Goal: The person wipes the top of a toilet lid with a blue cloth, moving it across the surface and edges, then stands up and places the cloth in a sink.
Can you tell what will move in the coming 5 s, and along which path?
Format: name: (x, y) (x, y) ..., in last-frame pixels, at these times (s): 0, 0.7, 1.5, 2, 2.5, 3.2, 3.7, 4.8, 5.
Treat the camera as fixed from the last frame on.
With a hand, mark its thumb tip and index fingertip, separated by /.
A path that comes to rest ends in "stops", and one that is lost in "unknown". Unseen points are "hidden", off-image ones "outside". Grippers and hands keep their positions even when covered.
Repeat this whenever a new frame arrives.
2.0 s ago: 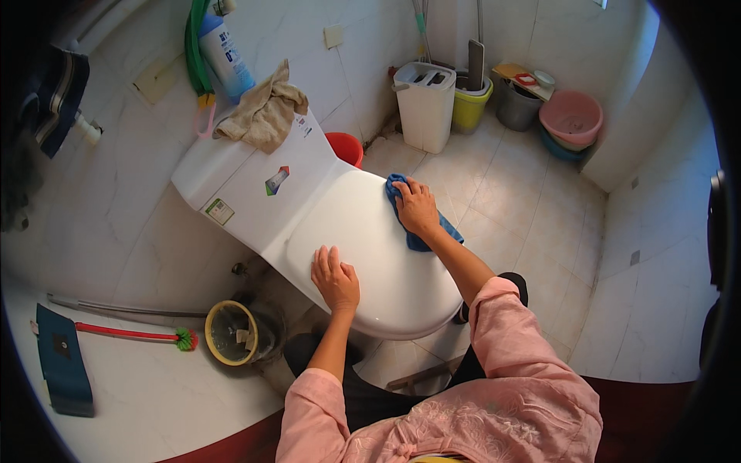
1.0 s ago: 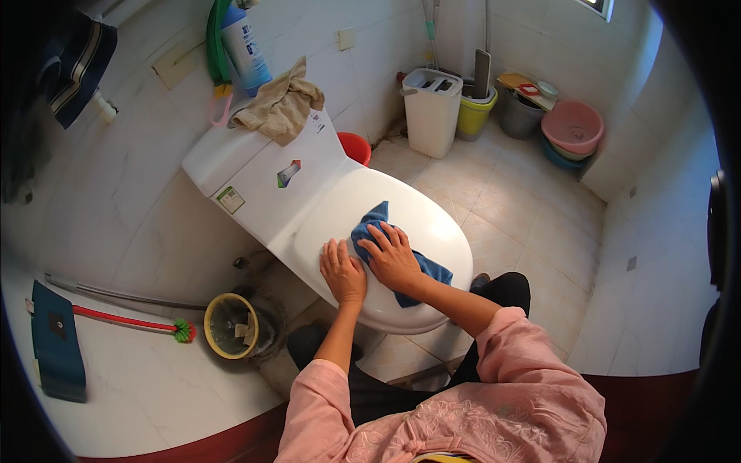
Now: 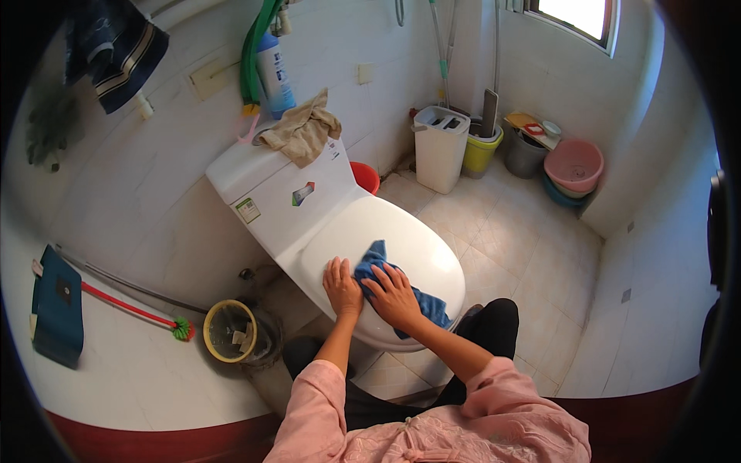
blue cloth: (396, 291) (394, 265) (402, 281) (393, 293) (382, 295) (397, 278) (380, 262) (348, 287) (336, 268)
left hand: (350, 275)/(345, 262) (350, 279)/(346, 262) (348, 275)/(344, 260) (367, 292)/(363, 284) (370, 285)/(360, 267) (371, 267)/(357, 246) (405, 275)/(403, 242) (363, 285)/(354, 260) (352, 261)/(340, 241)
right hand: (373, 297)/(366, 282) (376, 263)/(369, 248) (377, 285)/(374, 267) (394, 292)/(406, 284) (394, 280)/(405, 255) (464, 284)/(466, 269) (469, 292)/(470, 282) (439, 254)/(445, 246) (438, 257)/(444, 247)

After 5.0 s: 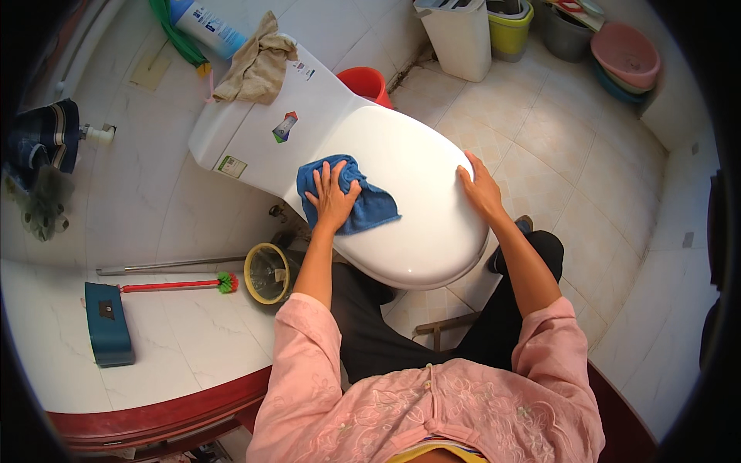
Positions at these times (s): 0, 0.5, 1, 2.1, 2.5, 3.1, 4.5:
blue cloth: (343, 196) (337, 175) (373, 240) (397, 156) (429, 234) (403, 175) (333, 192)
left hand: (358, 185)/(342, 164) (349, 167)/(335, 148) (396, 257)/(386, 224) (433, 168)/(427, 138) (454, 280)/(471, 244) (434, 176)/(423, 143) (345, 181)/(330, 159)
right hand: (459, 168)/(468, 153) (460, 167)/(468, 154) (462, 166)/(465, 153) (484, 154)/(472, 150) (487, 154)/(468, 152) (482, 157)/(464, 157) (493, 157)/(479, 157)

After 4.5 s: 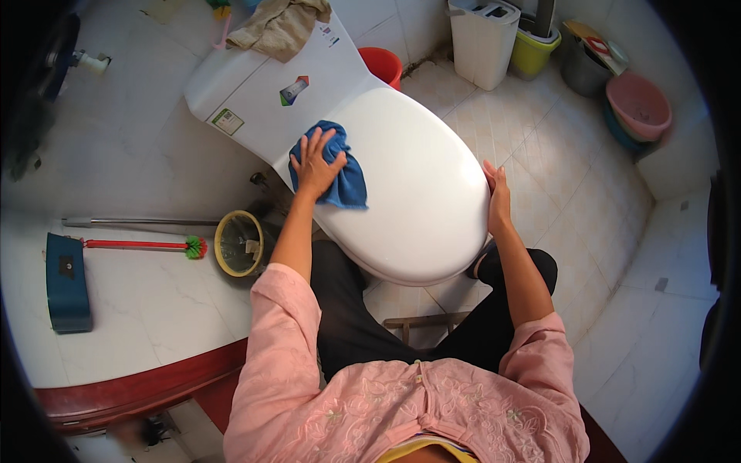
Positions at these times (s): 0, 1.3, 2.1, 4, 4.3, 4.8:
blue cloth: (329, 168) (381, 176) (414, 170) (444, 205) (388, 226) (364, 136)
left hand: (344, 159)/(332, 133) (403, 177)/(400, 144) (441, 194)/(449, 163) (466, 243)/(482, 217) (404, 263)/(418, 231) (391, 134)/(385, 108)
right hand: (501, 167)/(484, 163) (488, 168)/(468, 164) (492, 165)/(470, 160) (519, 172)/(492, 162) (497, 166)/(484, 162) (481, 173)/(476, 169)

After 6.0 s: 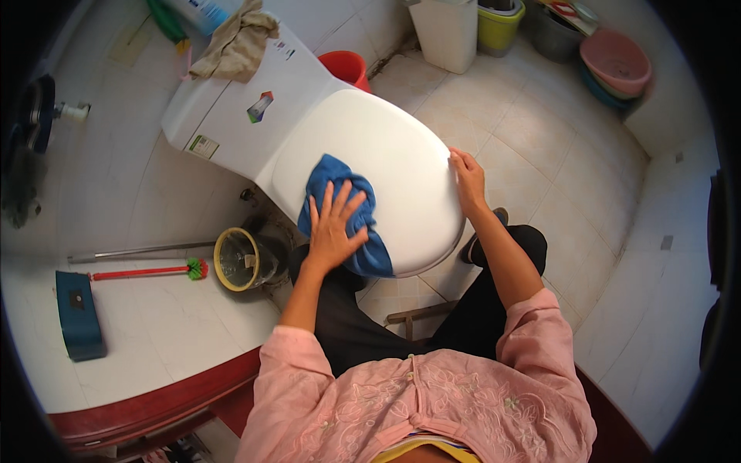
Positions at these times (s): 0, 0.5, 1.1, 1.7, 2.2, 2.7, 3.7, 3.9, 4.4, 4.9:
blue cloth: (343, 215) (308, 162) (326, 230) (325, 177) (337, 124) (411, 164) (339, 175) (341, 139) (359, 155) (382, 219)
left hand: (364, 231)/(364, 196) (322, 149)/(311, 127) (349, 237)/(334, 210) (350, 167)/(335, 140) (368, 110)/(353, 92) (447, 178)/(449, 153) (360, 177)/(359, 146) (365, 133)/(356, 109) (388, 165)/(384, 136) (410, 246)/(418, 209)
right hand: (453, 155)/(449, 151) (456, 154)/(453, 153) (451, 151)/(448, 147) (454, 156)/(450, 152) (472, 149)/(459, 148) (490, 146)/(463, 141) (443, 159)/(444, 152) (445, 160)/(446, 154) (450, 152)/(444, 153) (453, 151)/(445, 153)

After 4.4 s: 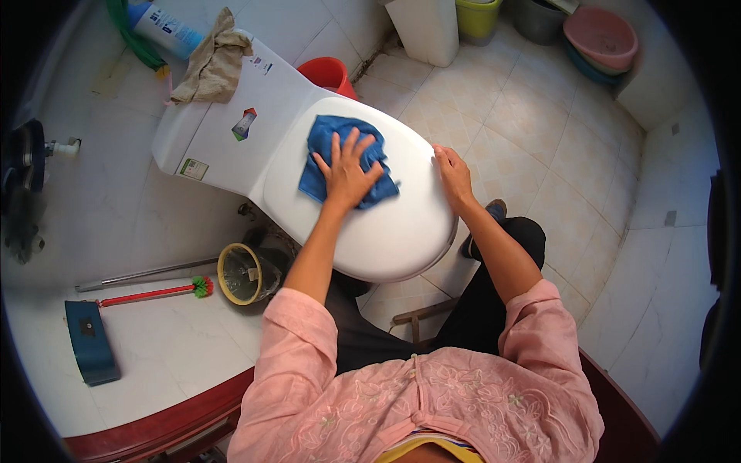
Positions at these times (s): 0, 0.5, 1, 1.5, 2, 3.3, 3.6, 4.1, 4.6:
blue cloth: (346, 161) (373, 223) (367, 144) (380, 167) (356, 226) (330, 228) (344, 240) (305, 176) (314, 178)
left hand: (376, 169)/(370, 139) (405, 248)/(409, 210) (397, 142)/(389, 116) (412, 186)/(411, 153) (383, 251)/(382, 214) (357, 241)/(345, 211) (368, 257)/(359, 223) (323, 164)/(310, 141) (342, 180)/(330, 153)

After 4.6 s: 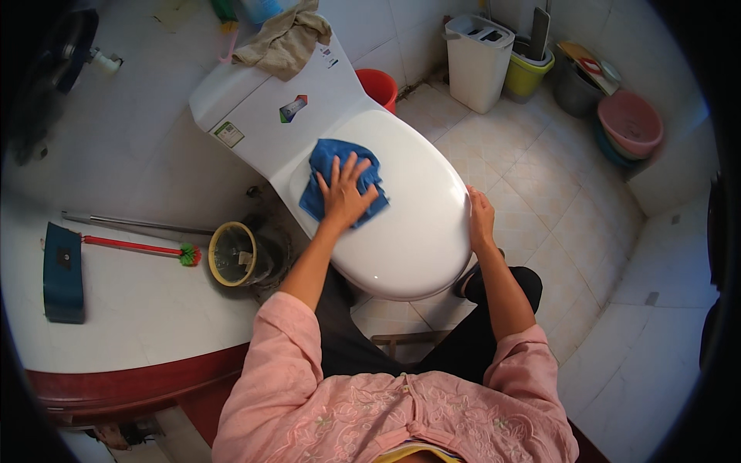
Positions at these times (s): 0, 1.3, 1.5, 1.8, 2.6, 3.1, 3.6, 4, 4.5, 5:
blue cloth: (344, 182) (380, 150) (398, 169) (416, 227) (354, 159) (415, 183) (358, 235) (315, 188) (320, 215) (396, 274)
left hand: (370, 192)/(367, 163) (413, 153)/(405, 130) (432, 190)/(432, 162) (436, 267)/(453, 235) (380, 154)/(373, 130) (450, 199)/(450, 171) (383, 252)/(386, 218) (327, 177)/(317, 155) (343, 219)/(333, 193) (424, 304)/(429, 275)

